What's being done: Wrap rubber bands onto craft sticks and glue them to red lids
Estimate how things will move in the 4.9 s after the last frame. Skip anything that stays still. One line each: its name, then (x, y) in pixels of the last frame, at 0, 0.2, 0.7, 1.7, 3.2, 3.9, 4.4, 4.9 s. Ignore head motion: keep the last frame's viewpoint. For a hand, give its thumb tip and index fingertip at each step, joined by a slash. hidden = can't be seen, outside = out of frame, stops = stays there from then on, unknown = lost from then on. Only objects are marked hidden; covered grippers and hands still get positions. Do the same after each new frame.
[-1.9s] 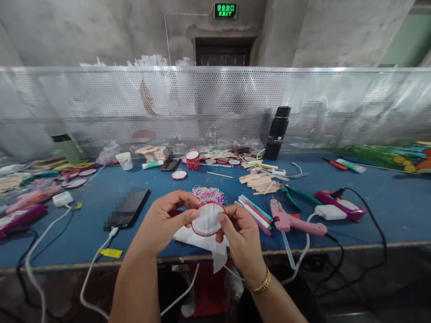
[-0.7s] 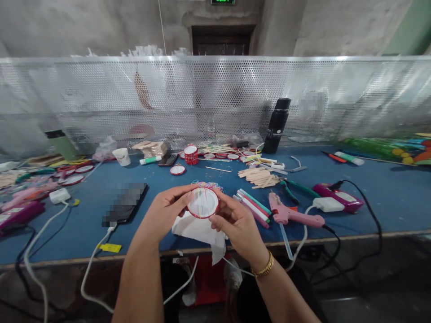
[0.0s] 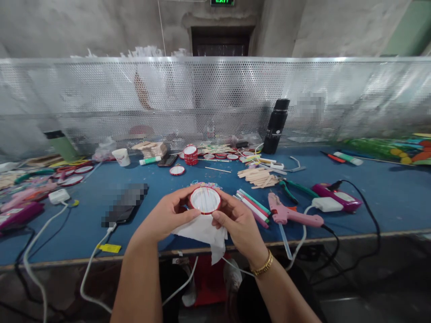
left hand: (204, 212)/(203, 186) (204, 213)/(204, 186) (204, 214)/(205, 187) (206, 207)/(202, 189) (210, 219)/(203, 187) (207, 215)/(202, 189) stops

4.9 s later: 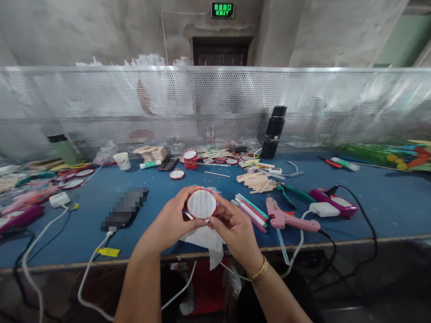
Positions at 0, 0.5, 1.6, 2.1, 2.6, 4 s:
red-rimmed white lid: (201, 205) (202, 205) (206, 205) (207, 213) (211, 216) (210, 214)
left hand: (209, 219)/(204, 190) (209, 221)/(204, 191) (207, 222)/(206, 192) (203, 196)/(209, 200) (205, 198)/(212, 202) (218, 235)/(215, 199)
right hand: (209, 218)/(210, 195) (210, 218)/(210, 196) (219, 207)/(214, 200) (220, 212)/(220, 201) (224, 212)/(220, 207) (225, 205)/(224, 200)

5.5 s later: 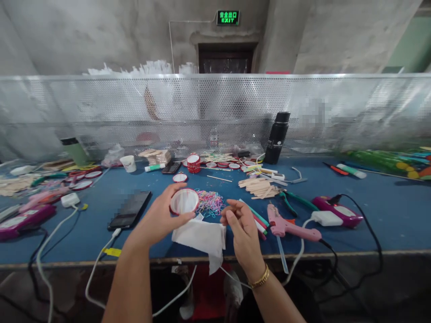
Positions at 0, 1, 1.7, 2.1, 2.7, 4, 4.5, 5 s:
red-rimmed white lid: (185, 202) (176, 199) (178, 200) (178, 200) (180, 197) (176, 189) stops
pile of colorful rubber bands: (209, 203) (209, 203) (209, 203) (209, 203) (209, 203) (218, 200) (215, 199) (205, 194)
left hand: (193, 212)/(187, 187) (179, 204)/(176, 192) (185, 184)/(182, 181) (188, 192)/(191, 185) (181, 208)/(185, 191) (223, 211)/(229, 195) (210, 214)/(221, 196) (225, 210)/(226, 208)

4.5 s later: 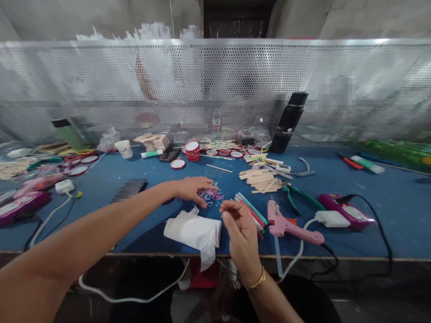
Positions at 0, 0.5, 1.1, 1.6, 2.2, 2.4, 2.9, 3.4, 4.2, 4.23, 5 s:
pile of colorful rubber bands: (210, 196) (199, 190) (209, 193) (204, 195) (200, 192) (197, 190) stops
left hand: (205, 209)/(218, 189) (221, 204)/(222, 203) (211, 201)/(210, 200) (213, 194)/(214, 196) (185, 196)/(201, 186) (188, 189)/(203, 179) (193, 249)/(201, 224) (208, 244)/(209, 249) (185, 211)/(178, 211) (186, 215)/(178, 213) (185, 248)/(187, 214)
right hand: (225, 211)/(224, 205) (232, 212)/(230, 208) (231, 212)/(229, 208) (230, 212)/(228, 208) (228, 212)/(224, 210) (229, 212)/(225, 210) (228, 212)/(224, 209) (226, 211)/(221, 209) (213, 215)/(210, 205) (211, 216)/(210, 206) (213, 212)/(207, 214)

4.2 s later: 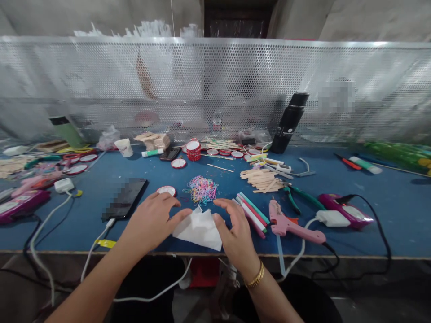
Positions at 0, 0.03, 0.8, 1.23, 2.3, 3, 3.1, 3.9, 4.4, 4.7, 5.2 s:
white tissue: (199, 229) (199, 229) (198, 225) (202, 218) (203, 227) (204, 215) (201, 201) (208, 235) (204, 231) (202, 228) (206, 224)
left hand: (189, 210)/(181, 210) (190, 214)/(181, 212) (189, 247)/(190, 213) (184, 225)/(189, 205) (180, 224)/(199, 203) (187, 214)/(189, 214) (191, 205)/(191, 191) (175, 239)/(193, 239) (189, 229)/(200, 220) (189, 233)/(197, 238) (187, 221)/(195, 229)
right hand: (217, 215)/(214, 204) (215, 216)/(214, 205) (217, 211)/(211, 213) (214, 220)/(209, 226) (220, 207)/(215, 207) (215, 214)/(206, 204) (219, 206)/(210, 198) (231, 237)/(223, 216) (216, 229)/(207, 223) (215, 238)/(207, 222) (212, 226)/(208, 221)

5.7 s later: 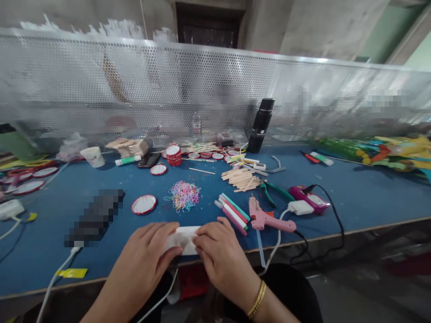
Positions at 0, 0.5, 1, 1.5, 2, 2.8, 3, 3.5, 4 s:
white tissue: (185, 240) (196, 241) (193, 240) stops
wooden craft stick: hidden hidden hidden hidden hidden (146, 182) (138, 185) (155, 196) (151, 191)
wooden craft stick: hidden hidden hidden (236, 188) (215, 190) stops
left hand: (179, 247)/(182, 229) (195, 248)/(201, 225) (198, 227)/(208, 208) (132, 188)/(148, 172) (156, 184)/(162, 180) (155, 186)/(165, 186) (154, 185)/(161, 186) (166, 200)/(167, 195) (158, 193)/(162, 191)
right hand: (201, 245)/(193, 250) (208, 262)/(194, 242) (250, 202)/(246, 202) (244, 185)/(243, 188) (238, 176)/(239, 182) (230, 192)/(232, 191) (226, 194)/(228, 190) (222, 182)/(223, 177) (235, 204)/(239, 208)

